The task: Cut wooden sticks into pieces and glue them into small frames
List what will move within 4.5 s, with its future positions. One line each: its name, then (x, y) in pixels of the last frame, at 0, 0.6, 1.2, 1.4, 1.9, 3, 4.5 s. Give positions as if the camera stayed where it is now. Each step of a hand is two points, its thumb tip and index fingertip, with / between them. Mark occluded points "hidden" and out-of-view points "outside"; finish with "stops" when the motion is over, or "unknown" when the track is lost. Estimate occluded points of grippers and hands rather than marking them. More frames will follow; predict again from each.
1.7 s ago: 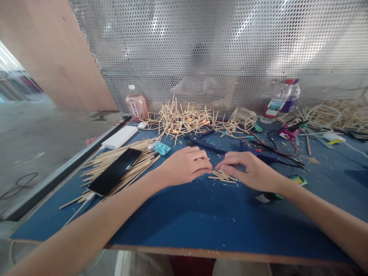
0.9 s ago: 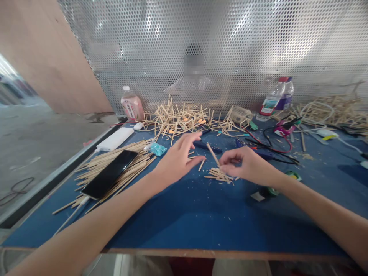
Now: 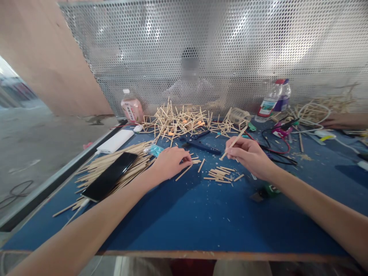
wooden stick: (233, 143) (230, 151) (222, 151) (223, 151) (221, 159) (219, 164) (218, 165)
short wooden stick: hidden hidden (191, 147) (199, 156) (201, 174) (203, 171) (203, 172)
left hand: (192, 162)/(189, 163) (190, 159)/(187, 160) (192, 150)/(196, 149) (200, 160)/(200, 160) (205, 180)/(202, 180) stops
right hand: (226, 151)/(229, 152) (223, 153)/(218, 157) (222, 157)/(214, 155) (224, 154)/(221, 151) (221, 160)/(216, 160) (219, 167)/(213, 166) (220, 168)/(212, 168)

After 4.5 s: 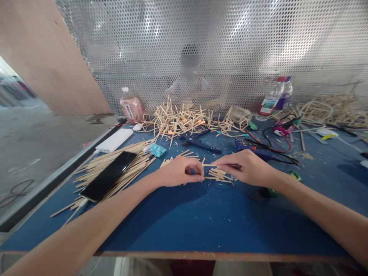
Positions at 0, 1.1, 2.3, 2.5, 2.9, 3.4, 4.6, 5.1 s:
wooden stick: (219, 165) (218, 166) (220, 159) (220, 159) (219, 158) (221, 153) (218, 162) (217, 165)
short wooden stick: (203, 172) (202, 172) (209, 166) (212, 150) (209, 143) (215, 138) hidden hidden
short wooden stick: hidden hidden hidden hidden hidden (201, 157) (202, 175) (203, 176)
left hand: (205, 181)/(203, 179) (205, 181)/(202, 180) (193, 164)/(192, 164) (193, 163)/(193, 163) (194, 161)/(193, 162) (198, 157)/(200, 159) (204, 172)/(205, 175) (205, 173)/(204, 176)
right hand: (220, 168)/(212, 167) (220, 169)/(212, 169) (224, 159)/(220, 161) (223, 157)/(221, 163) (221, 157)/(219, 162) (224, 153)/(221, 157) (222, 164)/(221, 167) (221, 166)/(220, 170)

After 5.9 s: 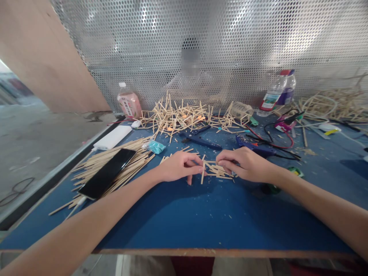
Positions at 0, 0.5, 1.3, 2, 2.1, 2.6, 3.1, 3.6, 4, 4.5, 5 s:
wooden stick: (217, 163) (217, 163) (217, 162) (218, 163) (217, 163) (217, 163) (216, 164) (216, 164) (216, 163) (220, 155) (221, 152)
short wooden stick: (211, 168) (211, 169) (210, 172) (210, 174) (210, 174) (209, 177) (211, 176) (210, 173) (208, 171) (208, 169) (207, 141)
short wooden stick: (203, 173) (203, 173) (203, 173) (203, 174) (203, 173) (203, 172) (202, 177) (202, 177) (202, 174) (200, 155) (204, 155)
left hand: (205, 170)/(205, 172) (205, 169)/(203, 172) (205, 170)/(203, 173) (205, 170)/(203, 173) (205, 170)/(203, 172) (208, 180)/(207, 166) (206, 175)/(206, 172) (208, 172)/(207, 171) (209, 173)/(206, 160) (192, 156)/(190, 151) (189, 156)/(187, 156)
right hand: (221, 164)/(219, 167) (220, 164)/(219, 168) (220, 165)/(219, 169) (221, 165)/(218, 169) (221, 165)/(218, 170) (221, 166)/(218, 169) (221, 165)/(218, 169) (221, 166)/(217, 168) (221, 165)/(216, 167) (224, 157)/(219, 157) (225, 154)/(222, 154)

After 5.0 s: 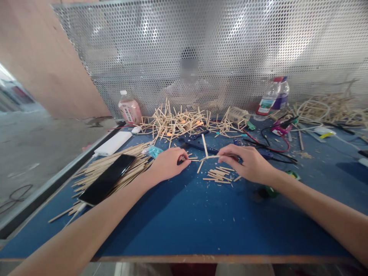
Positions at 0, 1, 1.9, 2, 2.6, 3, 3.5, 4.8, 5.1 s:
wooden stick: (219, 156) (218, 156) (217, 160) (217, 160) (216, 162) (215, 164) stops
short wooden stick: (205, 146) (204, 149) (208, 176) (208, 176) (211, 180) (210, 182) (208, 183) stops
short wooden stick: hidden hidden (189, 150) (188, 147) (186, 145) (189, 150) (190, 150) (194, 156) (195, 158)
left hand: (188, 161)/(186, 161) (185, 155)/(185, 158) (190, 146)/(189, 147) (188, 143)/(190, 147) (186, 145)/(186, 150) (188, 150)/(187, 152) (193, 149)/(192, 147) (196, 154)/(198, 152) (197, 156)/(202, 149)
right hand: (222, 158)/(220, 158) (220, 159)/(218, 159) (220, 163)/(215, 161) (220, 163)/(215, 161) (220, 165)/(215, 164) (220, 166)/(214, 166) (219, 166)/(214, 167) stops

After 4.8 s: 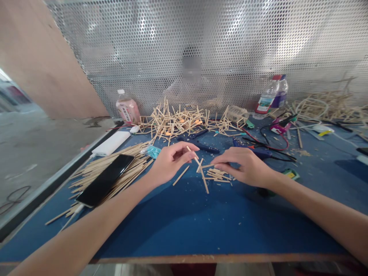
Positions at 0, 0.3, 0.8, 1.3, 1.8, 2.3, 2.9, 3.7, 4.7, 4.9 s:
wooden stick: (213, 164) (213, 165) (213, 165) (213, 164) (223, 159) (221, 162) (218, 166) hidden hidden hidden
short wooden stick: (205, 181) (205, 181) (205, 181) (205, 180) (212, 177) (229, 185) (221, 188) (228, 180) (220, 186) (218, 186)
short wooden stick: hidden hidden hidden hidden (203, 164) (203, 160) (206, 165) (209, 166) stops
short wooden stick: (193, 156) (194, 157) (195, 158) (196, 156) (223, 147) (210, 149) (212, 151) (211, 156) (214, 154) (216, 154)
left hand: (195, 154)/(198, 151) (196, 155)/(201, 148) (197, 156)/(201, 152) (190, 149)/(194, 138) (201, 172)/(204, 162) (190, 154)/(191, 143) (204, 170)/(204, 162) (205, 167)/(206, 165) (207, 171)/(206, 169) (206, 171)/(206, 169)
right hand: (217, 166)/(211, 166) (217, 166)/(211, 167) (217, 165)/(213, 167) (217, 165)/(212, 166) (222, 162)/(218, 162) (220, 166)/(217, 164) (217, 170)/(215, 168) (214, 175)/(212, 178) (215, 173)/(215, 176) (215, 173)/(215, 175)

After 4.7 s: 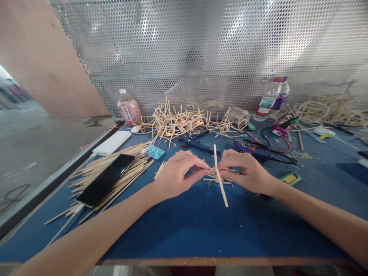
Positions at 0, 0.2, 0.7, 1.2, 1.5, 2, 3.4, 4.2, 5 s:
short wooden stick: (222, 188) (219, 188) (238, 162) (236, 177) (236, 180) (237, 179) (233, 177) (232, 171) (217, 185)
short wooden stick: (216, 156) (218, 156) (214, 152) (221, 150) (222, 152) (221, 152) (220, 147) (214, 147) (220, 159)
left hand: (208, 172)/(208, 170) (208, 172)/(208, 171) (206, 171)/(203, 167) (208, 172)/(208, 173) (208, 173)/(208, 174) (207, 172)/(209, 173) (209, 169)/(211, 169) (208, 170)/(205, 155) (207, 170)/(210, 163)
right hand: (217, 174)/(216, 177) (217, 175)/(216, 177) (220, 170)/(218, 169) (223, 167)/(218, 168) (222, 169)/(218, 170) (222, 167)/(219, 169) (222, 163)/(222, 165) (221, 162)/(220, 163) (220, 168)/(218, 169)

